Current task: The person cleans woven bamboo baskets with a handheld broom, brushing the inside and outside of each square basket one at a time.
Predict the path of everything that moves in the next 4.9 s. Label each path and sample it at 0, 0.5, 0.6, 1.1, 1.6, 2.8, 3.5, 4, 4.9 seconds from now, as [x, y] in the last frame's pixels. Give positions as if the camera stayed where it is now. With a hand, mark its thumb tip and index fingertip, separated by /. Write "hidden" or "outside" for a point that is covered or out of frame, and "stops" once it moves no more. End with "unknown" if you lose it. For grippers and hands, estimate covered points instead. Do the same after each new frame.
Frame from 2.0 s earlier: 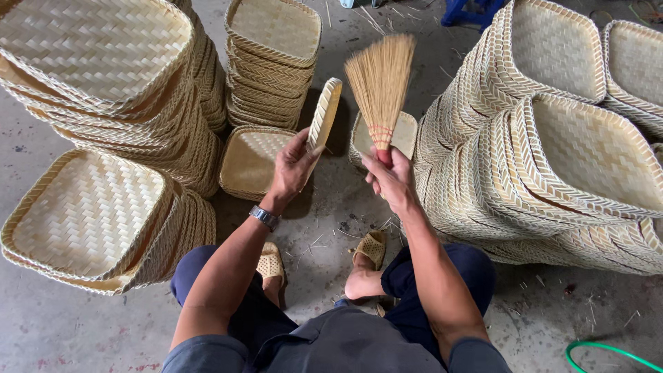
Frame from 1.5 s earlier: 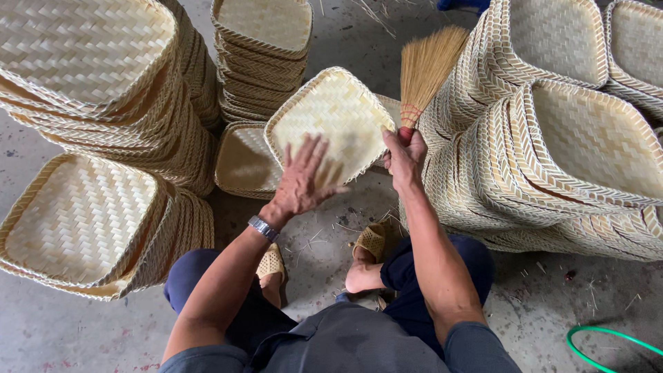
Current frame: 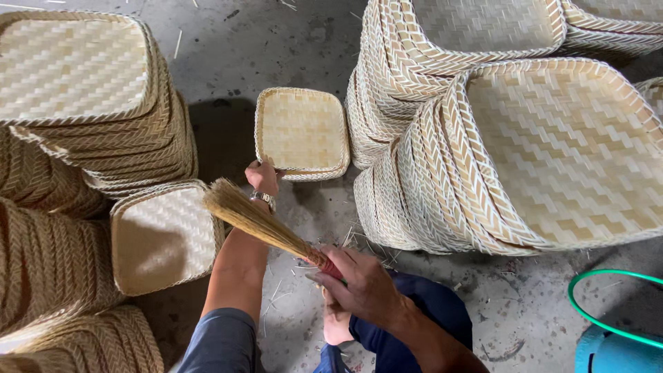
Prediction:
straw hand broom with red handle: [271, 230] [275, 226] [274, 227] [301, 209] [328, 192] [305, 199] [199, 308] [213, 214] [329, 155]
square woven bamboo basket: [301, 131] [308, 132] [307, 133] [301, 170] stops
square woven bamboo basket: [70, 66] [70, 66] [70, 66] [70, 66] [100, 136] [227, 243] [164, 229] [161, 238] [235, 263]
left hand: [267, 154]/[272, 159] [280, 161]/[271, 162] [281, 164]/[269, 166] [150, 122]/[119, 107] [173, 178]/[176, 161] [144, 264]/[152, 243] [100, 278]/[94, 257] [84, 289]/[80, 264] [144, 272]/[146, 248]
right hand: [314, 283]/[322, 251] [321, 277]/[325, 242] [321, 277]/[325, 246] [327, 258]/[330, 236] [322, 259]/[329, 244] [325, 253]/[328, 239] [267, 326]/[267, 305] [282, 251]/[280, 227] [326, 220]/[338, 223]

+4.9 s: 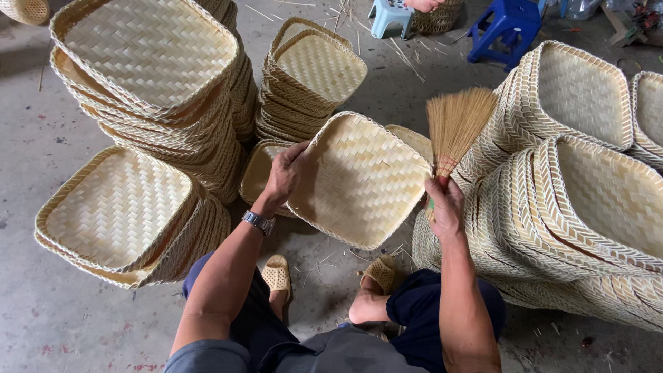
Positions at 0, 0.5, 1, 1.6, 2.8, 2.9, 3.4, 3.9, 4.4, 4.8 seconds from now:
straw hand broom with red handle: [454, 138] [403, 162] [375, 138] [336, 171] [475, 136] [482, 135] [366, 136] [458, 157] [409, 166] [387, 170]
square woven bamboo basket: [358, 179] [356, 193] [343, 166] [349, 149] [370, 151] [371, 157] [357, 150] [340, 142] [381, 145] [397, 142]
left hand: [307, 155]/[313, 144] [348, 173]/[345, 174] [326, 165]/[331, 162] [314, 158]/[321, 150] [360, 218]/[368, 183] [337, 174]/[320, 139] [292, 143]/[298, 136] [283, 148]/[291, 151] [338, 151]/[341, 152] [357, 146]/[359, 146]
right hand: [428, 179]/[434, 186] [376, 209]/[389, 210] [392, 194]/[398, 170] [372, 208]/[371, 187] [422, 176]/[424, 186] [429, 179]/[432, 189] [387, 183]/[394, 166] [454, 202]/[465, 192] [410, 200]/[418, 189] [406, 211]/[417, 194]

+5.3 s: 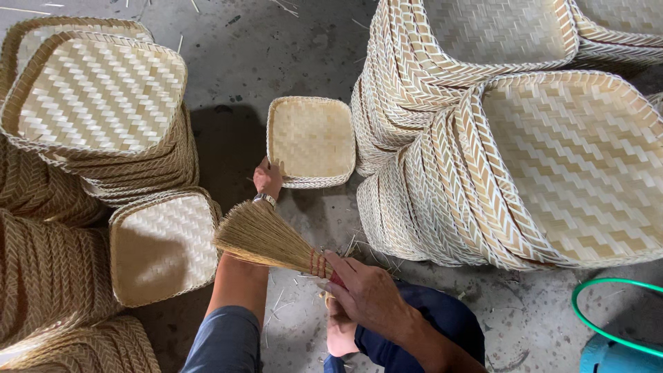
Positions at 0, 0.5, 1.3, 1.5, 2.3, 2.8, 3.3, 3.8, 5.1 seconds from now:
straw hand broom with red handle: [276, 245] [305, 219] [310, 229] [276, 236] [228, 327] [256, 326] [354, 197] [217, 308] [291, 263]
square woven bamboo basket: [311, 139] [316, 173] stops
square woven bamboo basket: [96, 91] [96, 91] [128, 159] [169, 235] [175, 270] [186, 286] [221, 327] outside outside
left hand: [275, 163]/[274, 158] [171, 174]/[180, 180] [126, 205]/[120, 203] [114, 280]/[119, 260] [124, 316]/[126, 288] [120, 315]/[119, 285] [141, 312]/[139, 282] [199, 335]/[196, 306] [61, 355]/[47, 307]
right hand: [327, 290]/[330, 252] [331, 272]/[334, 244] [335, 279]/[342, 253] [310, 287]/[310, 255] [294, 337]/[287, 320] [317, 341]/[318, 320] [328, 280]/[335, 262] [247, 369]/[264, 345] [316, 290]/[314, 280]

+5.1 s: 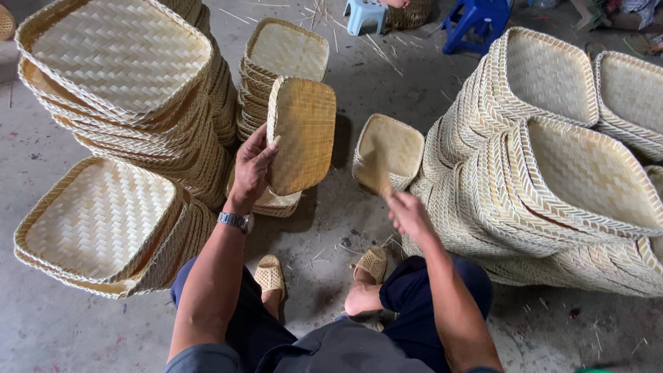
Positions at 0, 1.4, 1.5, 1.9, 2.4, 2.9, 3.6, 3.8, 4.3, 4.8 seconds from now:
straw hand broom with red handle: [377, 176] [415, 132] [410, 139] [420, 146] [373, 146] [369, 151] [374, 150] [395, 147] [385, 150] [417, 138]
square woven bamboo basket: [302, 135] [351, 150] [355, 157] [377, 162] [358, 136] [386, 130] [391, 133] stops
square woven bamboo basket: [288, 52] [288, 52] [288, 52] [288, 52] [288, 52] [288, 52] [288, 52] [288, 52] [277, 48] [327, 123]
left hand: [275, 144]/[276, 121] [346, 214]/[360, 196] [348, 217]/[360, 198] [323, 188]/[322, 188] [314, 163]/[312, 158] [346, 142]/[348, 140] [349, 139]/[346, 140] [313, 108]/[308, 111] [287, 85]/[289, 82] [338, 181]/[344, 170]
right hand: [389, 196]/[384, 196] [397, 180]/[404, 187] [398, 186]/[404, 188] [413, 192]/[422, 193] [388, 185]/[400, 187] [392, 193]/[404, 187] [394, 192]/[405, 188] [402, 183]/[412, 182] [398, 187]/[406, 183] [397, 178]/[398, 186]

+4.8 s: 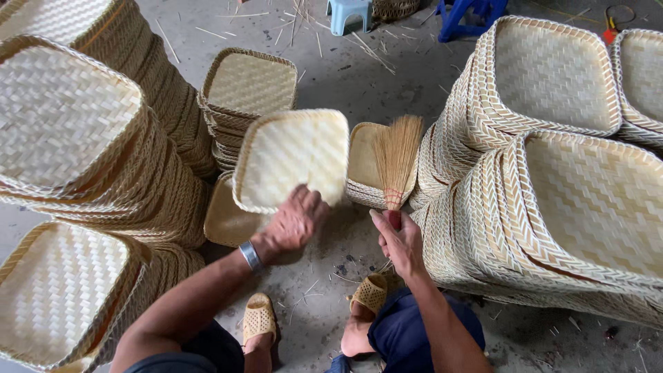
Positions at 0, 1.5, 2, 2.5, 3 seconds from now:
straw hand broom with red handle: [397, 168] [270, 251] [260, 241] [382, 130] [286, 212]
square woven bamboo basket: [292, 161] [291, 194] [258, 183] [294, 214] [247, 214]
left hand: [312, 223]/[319, 209] [229, 192]/[237, 181] [209, 192]/[212, 180] [228, 192]/[237, 182] [268, 227]/[273, 204]
right hand: [376, 218]/[380, 223] [304, 277]/[302, 268] [294, 269]/[291, 263] [366, 196]/[376, 192] [294, 266]/[315, 262]

